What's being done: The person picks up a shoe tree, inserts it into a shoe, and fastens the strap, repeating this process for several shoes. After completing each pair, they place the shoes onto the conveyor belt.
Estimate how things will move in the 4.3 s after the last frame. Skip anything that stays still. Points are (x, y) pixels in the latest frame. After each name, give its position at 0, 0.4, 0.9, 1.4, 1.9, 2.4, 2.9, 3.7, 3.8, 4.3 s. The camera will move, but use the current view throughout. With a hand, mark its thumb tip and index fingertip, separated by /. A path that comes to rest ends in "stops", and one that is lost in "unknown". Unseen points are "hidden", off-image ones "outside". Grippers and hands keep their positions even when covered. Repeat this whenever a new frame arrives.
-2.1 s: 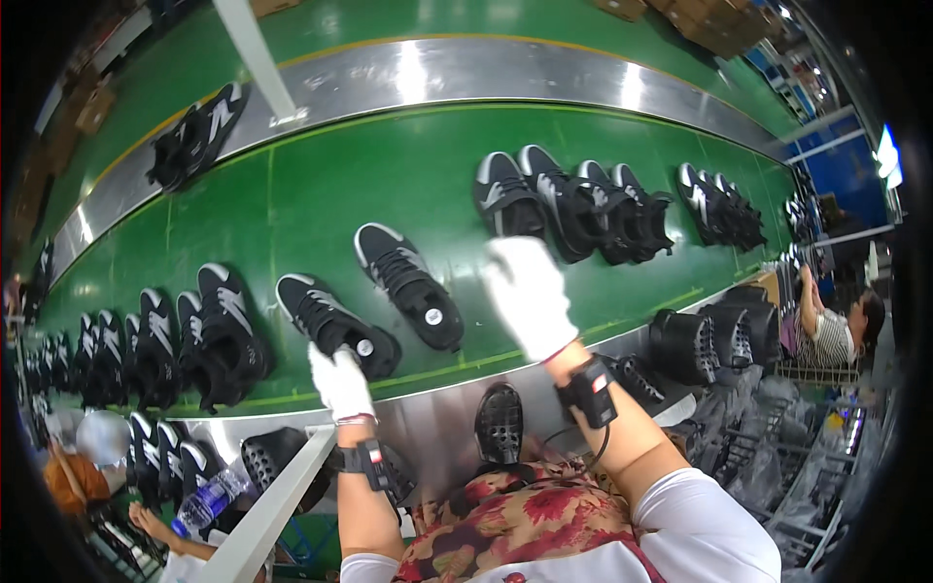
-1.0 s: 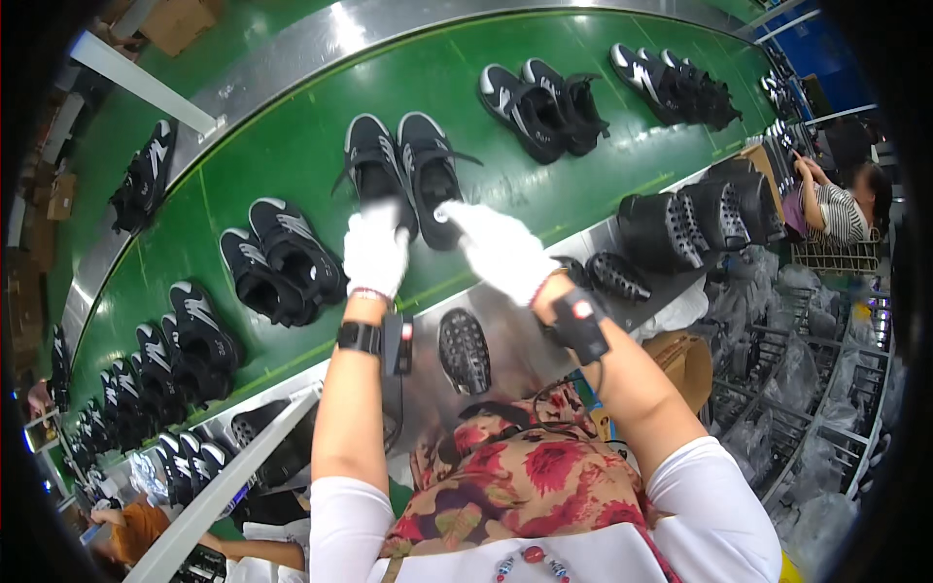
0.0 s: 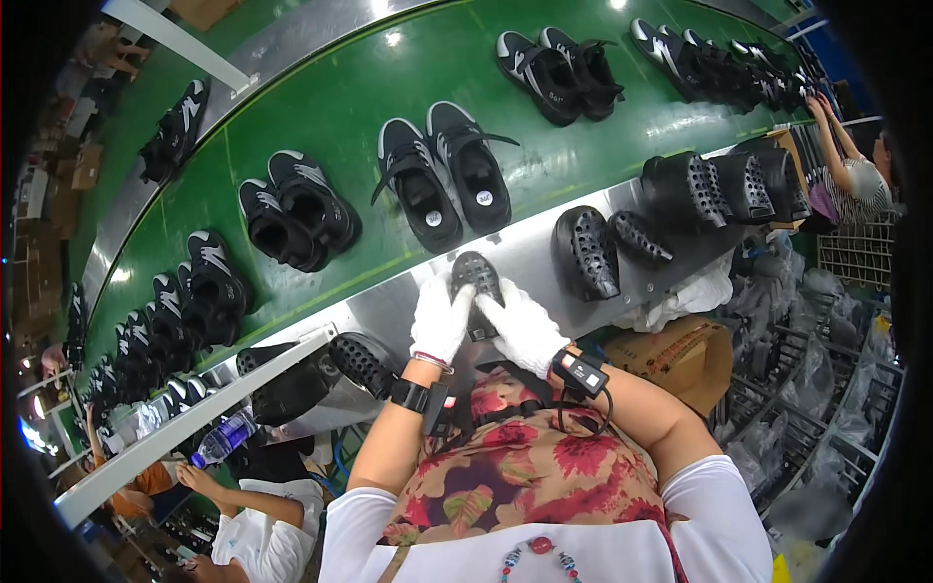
black and grey sneaker: (418, 185) (418, 185) (409, 189) (419, 222) (444, 270) (425, 275) (421, 277) (441, 288) stops
black and grey sneaker: (469, 166) (469, 166) (469, 166) (471, 198) (496, 241) stops
black perforated shoe tree: (477, 289) (463, 301) (512, 246) (583, 235) (560, 307) hidden hidden hidden hidden hidden
left hand: (467, 289)/(448, 276) (447, 282)/(440, 262) (409, 214)/(398, 207) (495, 258)/(489, 239) (484, 322)/(462, 294) (468, 304)/(456, 296) (463, 305)/(452, 296) (449, 338)/(429, 322) (415, 340)/(405, 331) (447, 336)/(437, 324)
right hand: (497, 332)/(483, 297) (500, 327)/(493, 286) (526, 267)/(539, 217) (599, 268)/(612, 229) (584, 340)/(588, 284) (476, 317)/(483, 295) (475, 311)/(477, 289) (465, 284)/(461, 275) (456, 291)/(453, 278) (464, 291)/(463, 278)

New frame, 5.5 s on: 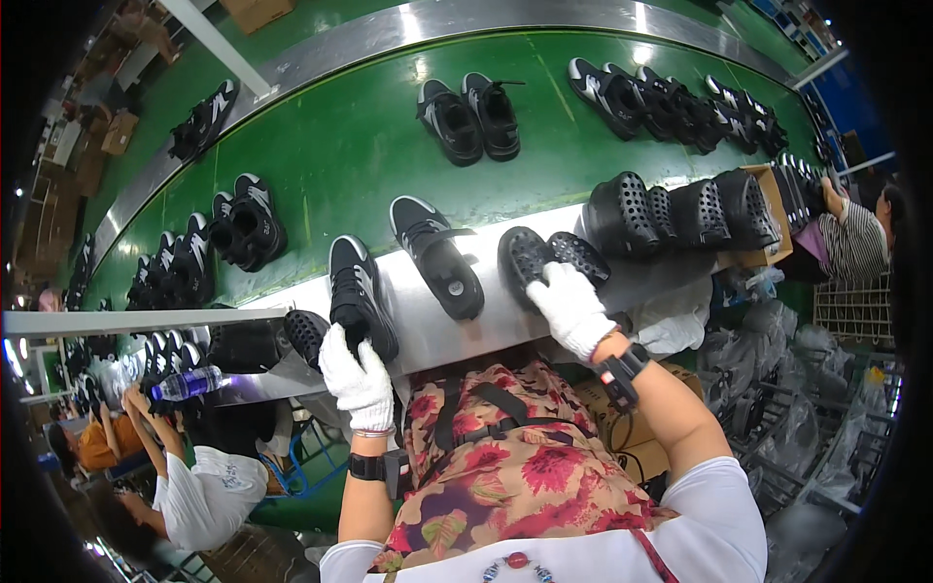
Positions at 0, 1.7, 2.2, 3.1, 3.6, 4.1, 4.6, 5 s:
black and grey sneaker: (436, 257) (415, 246) (415, 248) (402, 279) (410, 285) stops
left hand: (361, 346)/(335, 325) (454, 269)/(451, 268) (442, 261)/(439, 256) (425, 303)/(420, 291) (428, 334)/(399, 300) (433, 330)/(399, 297) (423, 309)/(400, 304) (418, 315)/(410, 301)
right hand: (542, 300)/(535, 289) (452, 290)/(466, 265) (443, 286)/(448, 244) (454, 317)/(452, 302) (447, 334)/(453, 318) (444, 322)/(457, 293) (440, 305)/(451, 285) (435, 251)/(438, 255)

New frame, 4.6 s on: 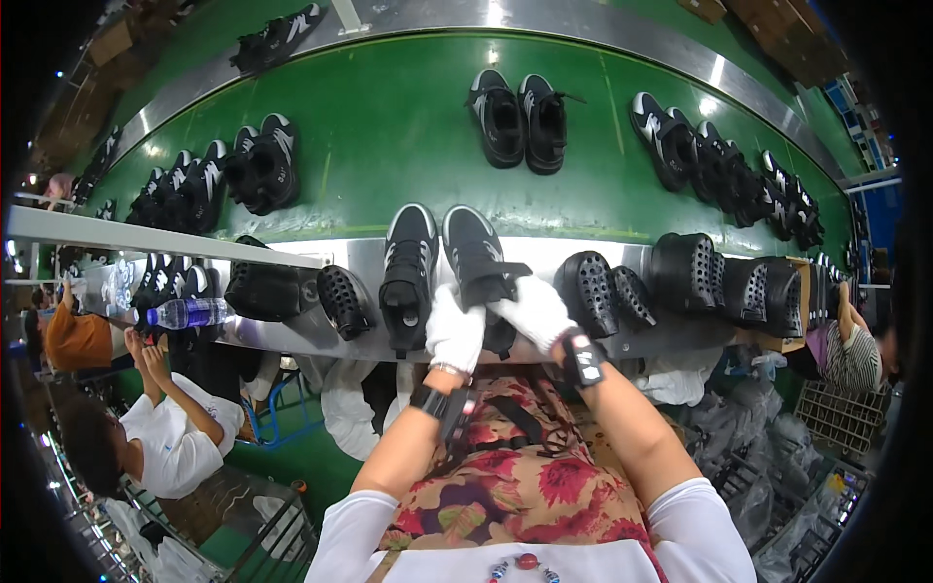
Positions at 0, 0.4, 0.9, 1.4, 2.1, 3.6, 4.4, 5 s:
black and grey sneaker: (408, 274) (408, 274) (408, 274) (411, 266) (337, 187) (332, 148) stops
black and grey sneaker: (480, 271) (480, 274) (481, 275) (481, 273) (397, 166) hidden hidden hidden
black and grey sneaker: (497, 118) (497, 118) (497, 118) (497, 118) (497, 118) (471, 242) (458, 246) (458, 246)
black and grey sneaker: (542, 124) (542, 124) (542, 124) (542, 124) (524, 111) (527, 254) (544, 245) (530, 238)
black perforated shoe tree: (634, 296) (634, 296) (634, 296) (634, 296) (634, 296) (634, 298) (571, 343) (534, 298)
left hand: (476, 301)/(453, 289) (472, 308)/(472, 292) (474, 301)/(467, 292) (472, 351)/(455, 317) (397, 188)/(382, 201) (507, 326)/(506, 293) (556, 325)/(558, 290) (517, 266)/(518, 222)
right hand: (498, 303)/(510, 285) (511, 249)/(510, 254) (511, 292)/(511, 289) (501, 314)/(514, 297) (521, 168)/(535, 147) (638, 333)/(632, 311) (589, 386)/(598, 349) (525, 316)/(541, 297)

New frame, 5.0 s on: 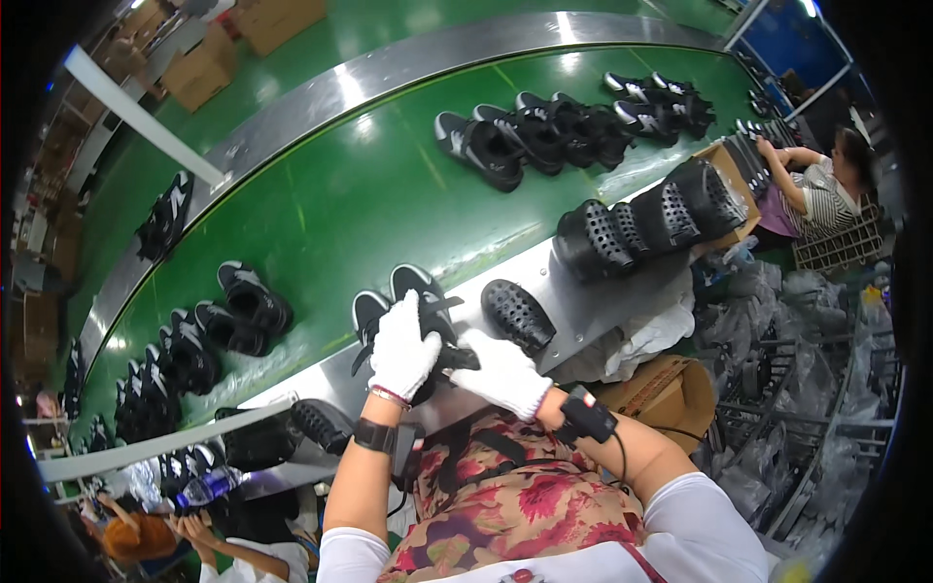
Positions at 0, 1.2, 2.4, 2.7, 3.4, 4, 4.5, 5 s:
black and grey sneaker: (373, 324) (373, 324) (373, 324) (373, 324) (373, 324) (375, 348) (364, 346) (373, 363)
black perforated shoe tree: (322, 424) (322, 424) (322, 424) (322, 417) (419, 412) hidden hidden hidden
left hand: (431, 334)/(412, 297) (420, 354)/(414, 340) (322, 440)/(316, 439) (324, 441)/(327, 439) (392, 400)/(369, 384) (393, 371)/(382, 357) (388, 387)/(380, 375) (365, 395)/(349, 384)
right hand: (457, 375)/(466, 349) (457, 318)/(449, 318) (368, 419)/(355, 402) (351, 438)/(336, 429) (424, 430)/(425, 389) (412, 398)/(424, 374) (397, 373)/(394, 356) (387, 357)/(384, 350)

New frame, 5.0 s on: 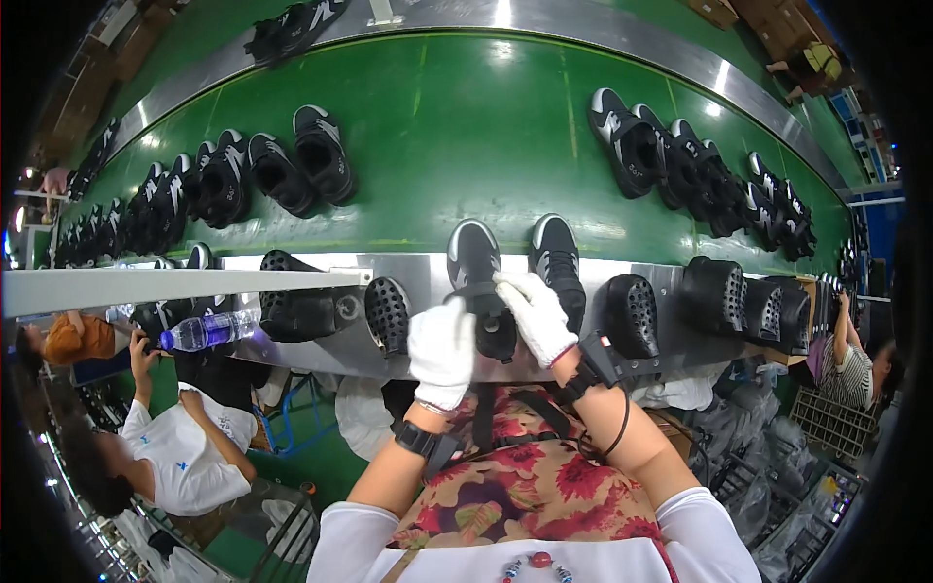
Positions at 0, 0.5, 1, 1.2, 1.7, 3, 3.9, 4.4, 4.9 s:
black and grey sneaker: (480, 286) (483, 288) (473, 287) (453, 227) (400, 151) stops
black and grey sneaker: (557, 271) (557, 271) (557, 274) (508, 215) (445, 147) stops
short stack of black shoe trees: (388, 315) (388, 315) (388, 315) (388, 315) (382, 314) (262, 333) (306, 316) stops
tall stack of black shoe trees: (297, 303) (297, 303) (297, 303) (297, 303) (297, 303) (297, 303) hidden hidden (241, 271)
left hand: (464, 317)/(454, 298) (461, 310)/(459, 303) (469, 307)/(448, 290) (448, 239)/(435, 227) (397, 348)/(380, 306) (268, 376)/(237, 353) (303, 328)/(275, 318) (304, 217)/(290, 221) (230, 271)/(245, 254)
right hand: (504, 290)/(499, 279) (503, 290)/(497, 278) (541, 344)/(552, 327) (504, 276)/(515, 266) (449, 323)/(429, 300) (305, 334)/(272, 317) (358, 218)/(357, 186) (329, 164)/(352, 152) (245, 255)/(235, 244)

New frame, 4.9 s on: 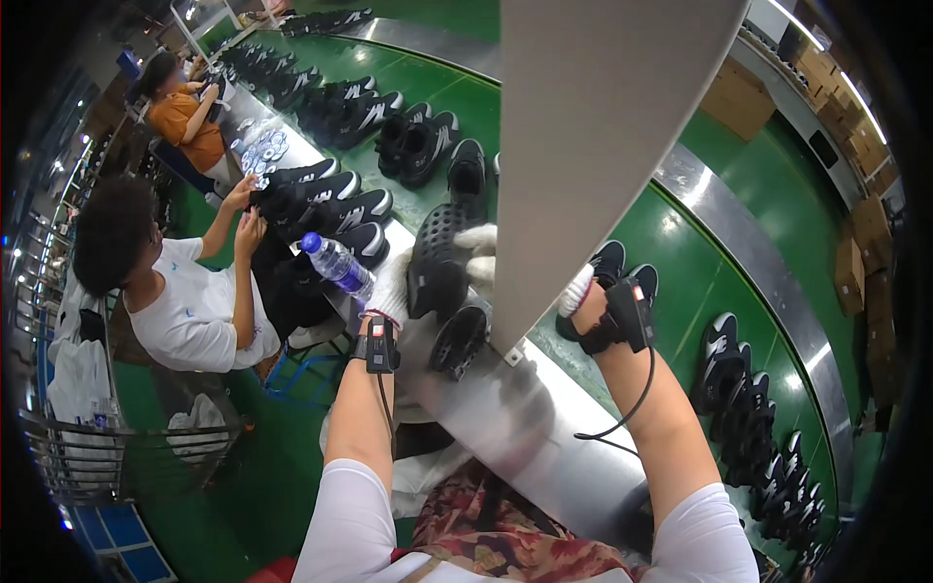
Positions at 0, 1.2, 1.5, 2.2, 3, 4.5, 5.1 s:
tall stack of black shoe trees: (440, 262) (464, 310) (471, 308) (464, 324) stops
stack of black shoe trees: (732, 561) (732, 561) (732, 561) (732, 561) (732, 561) outside (609, 485)
left hand: (407, 243)/(430, 243) (443, 298)/(454, 294) (450, 280)/(464, 278) (395, 308)/(406, 308) (640, 480)/(639, 476) outside (609, 462)/(628, 426)
right hand: (477, 265)/(463, 243) (477, 309)/(478, 317) (499, 299)/(492, 294) (563, 326)/(559, 311) outside outside (560, 491)/(585, 474)

